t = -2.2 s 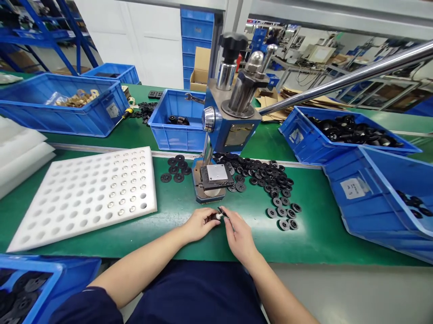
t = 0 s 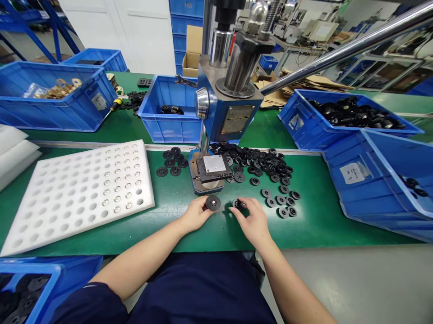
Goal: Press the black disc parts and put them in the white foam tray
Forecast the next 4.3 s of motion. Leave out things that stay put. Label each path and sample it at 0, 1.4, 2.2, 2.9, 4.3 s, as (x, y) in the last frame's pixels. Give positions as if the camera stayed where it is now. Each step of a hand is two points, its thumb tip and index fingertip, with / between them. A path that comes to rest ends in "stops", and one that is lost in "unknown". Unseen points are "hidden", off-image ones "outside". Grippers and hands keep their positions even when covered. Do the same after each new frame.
small metal cylinder motor: (206, 206) hidden hidden (210, 208) (213, 151)
flat black disc: (213, 202) (216, 212) (213, 211) (218, 209) (213, 158)
thick black hubbed disc: (238, 204) (218, 212) (218, 213) (223, 210) (224, 164)
left hand: (217, 208)/(215, 208) (213, 213)/(220, 215) (209, 211)/(214, 215) (219, 215)/(216, 209) (219, 159)/(219, 154)
right hand: (232, 207)/(236, 199) (216, 217)/(218, 205) (214, 214)/(215, 203) (242, 205)/(235, 202) (289, 185)/(284, 168)

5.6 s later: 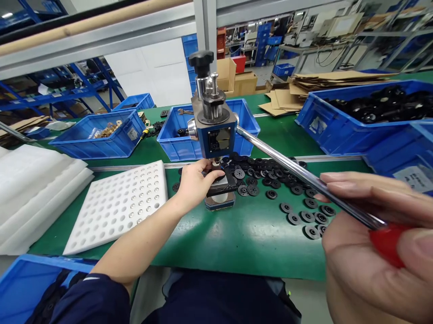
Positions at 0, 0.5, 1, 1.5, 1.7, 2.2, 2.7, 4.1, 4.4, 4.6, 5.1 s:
small metal cylinder motor: (216, 164) (218, 168) (219, 165) (219, 166) (221, 165) hidden hidden (215, 171) (224, 222) (229, 223) (226, 227)
flat black disc: (216, 169) (217, 172) (219, 170) (218, 171) (220, 169) (219, 169) (217, 168) (216, 176) (230, 220) (237, 223) (232, 227)
thick black hubbed disc: hidden hidden hidden hidden hidden hidden hidden (218, 179) (233, 218) (240, 224) (234, 227)
steel press lever with red tip: hidden hidden (295, 178) (277, 175) (276, 172) (274, 176) (266, 170) hidden (294, 83) stops
left hand: (221, 170)/(219, 168) (222, 172)/(221, 169) (223, 172)/(220, 165) (223, 172)/(221, 168) (224, 172)/(221, 169) (226, 171)/(218, 170) (225, 172)/(217, 168) (225, 175)/(214, 176) (236, 230)/(227, 217) (236, 227)/(231, 221) (233, 227)/(236, 225)

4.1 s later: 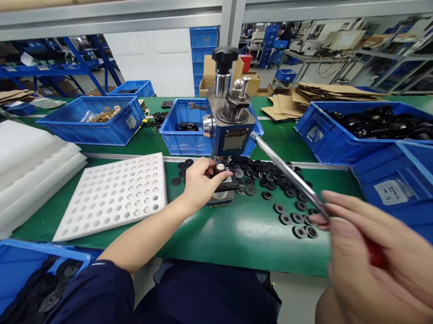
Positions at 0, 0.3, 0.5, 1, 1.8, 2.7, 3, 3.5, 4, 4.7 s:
small metal cylinder motor: (220, 168) (226, 218) (225, 219) (223, 222) hidden (221, 222) (221, 220) (162, 167) hidden hidden
flat black disc: (221, 173) (232, 216) (233, 220) (228, 223) (232, 225) (228, 221) (229, 220) (166, 163) hidden hidden
thick black hubbed disc: (222, 176) (234, 215) (236, 221) (230, 223) (234, 226) (230, 222) (230, 220) (167, 161) hidden hidden
left hand: (229, 173)/(218, 173) (237, 227)/(228, 214) (232, 223)/(228, 217) (229, 223)/(231, 221) (227, 223)/(235, 224) (227, 222)/(229, 221) (229, 222)/(229, 219) (175, 170)/(171, 169) (168, 142)/(164, 142) (144, 207)/(143, 208)

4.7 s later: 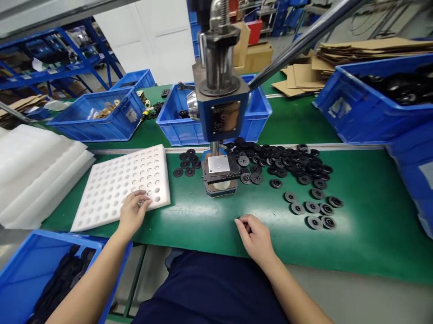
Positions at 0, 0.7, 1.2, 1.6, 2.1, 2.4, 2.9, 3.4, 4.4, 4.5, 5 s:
small metal cylinder motor: (141, 202) (141, 202) (141, 202) (141, 202) (130, 194) (116, 197) (223, 199) (227, 205) (232, 210) (231, 208) (224, 208)
flat black disc: (256, 178) (256, 178) (256, 178) (256, 178) (256, 178) (256, 178) (255, 181) (266, 191) (237, 207) (236, 209) (230, 206)
left hand: (149, 198)/(148, 199) (145, 197)/(144, 198) (131, 193)/(132, 192) (133, 197)/(134, 197) (128, 196)/(129, 196) (111, 194)/(109, 198) (232, 206)/(229, 198) (233, 209)/(235, 202) (235, 214)/(236, 209) (234, 212)/(236, 208) (234, 212)/(232, 209)
right hand: (237, 220)/(239, 226) (237, 219)/(239, 225) (235, 217)/(237, 224) (237, 219)/(240, 224) (236, 218)/(238, 225) (236, 219)/(238, 225) (254, 187)/(255, 175) (271, 187)/(267, 187) (241, 214)/(235, 201) (239, 215)/(234, 201) (229, 224)/(230, 202)

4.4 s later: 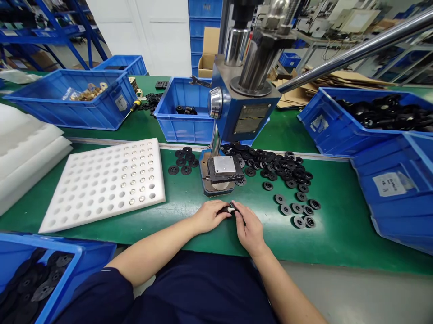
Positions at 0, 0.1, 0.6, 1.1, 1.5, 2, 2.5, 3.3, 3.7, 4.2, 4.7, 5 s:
small metal cylinder motor: (229, 210) (227, 208) (220, 208) (220, 205) (221, 204) (220, 203) (219, 202) (216, 200) (215, 199) (218, 208) stops
flat black disc: (233, 207) (232, 209) (226, 206) (228, 204) (229, 204) (227, 203) (226, 200) (223, 198) (221, 198) (225, 206) (225, 210) (224, 210)
thick black hubbed disc: (267, 185) (267, 185) (267, 185) (264, 188) (258, 195) (242, 207) (241, 207) (238, 207) (240, 205) (239, 204) (228, 211) (227, 213)
left hand: (230, 214)/(231, 209) (229, 212)/(230, 208) (229, 212)/(226, 209) (226, 209)/(226, 205) (226, 209)/(226, 204) (226, 208)/(225, 204) (227, 206)/(226, 202) (224, 205)/(223, 202) (225, 203)/(224, 201) (227, 212)/(228, 212) stops
right hand: (236, 214)/(232, 202) (234, 215)/(232, 201) (225, 223)/(228, 202) (260, 191)/(262, 182) (256, 196)/(256, 191) (236, 209)/(242, 201) (235, 209)/(242, 201) (238, 210)/(236, 206) (236, 208)/(241, 198) (235, 206)/(241, 199) (226, 217)/(230, 205) (223, 216)/(228, 205)

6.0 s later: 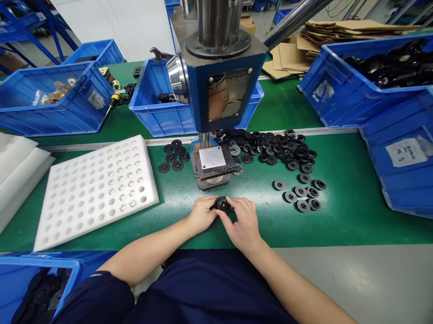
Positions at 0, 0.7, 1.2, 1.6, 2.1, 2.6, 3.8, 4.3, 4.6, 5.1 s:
steel press lever with red tip: (296, 19) (296, 19) (296, 19) (296, 19) (296, 19) (296, 19) hidden hidden hidden (283, 158)
small metal cylinder motor: (214, 206) (213, 204) (213, 205) (215, 204) (218, 203) (176, 153) (211, 140) (213, 140) (211, 142) (210, 145)
flat black disc: (220, 203) (220, 202) (220, 203) (222, 203) (224, 201) (193, 158) (211, 148) (213, 147) (212, 148) (210, 151)
thick black hubbed disc: (223, 204) (223, 203) (222, 204) (224, 203) (229, 199) (199, 158) hidden hidden hidden hidden
left hand: (222, 207)/(229, 204) (221, 205)/(229, 203) (224, 205)/(230, 204) (223, 205)/(227, 202) (229, 211)/(222, 202) (193, 157)/(180, 147) (218, 149)/(219, 143) (218, 150)/(216, 147) (218, 151)/(214, 146) (218, 152)/(211, 146)
right hand: (219, 209)/(224, 200) (219, 209)/(223, 198) (218, 207)/(222, 197) (219, 209)/(223, 197) (249, 193)/(250, 189) (248, 193)/(246, 190) unknown

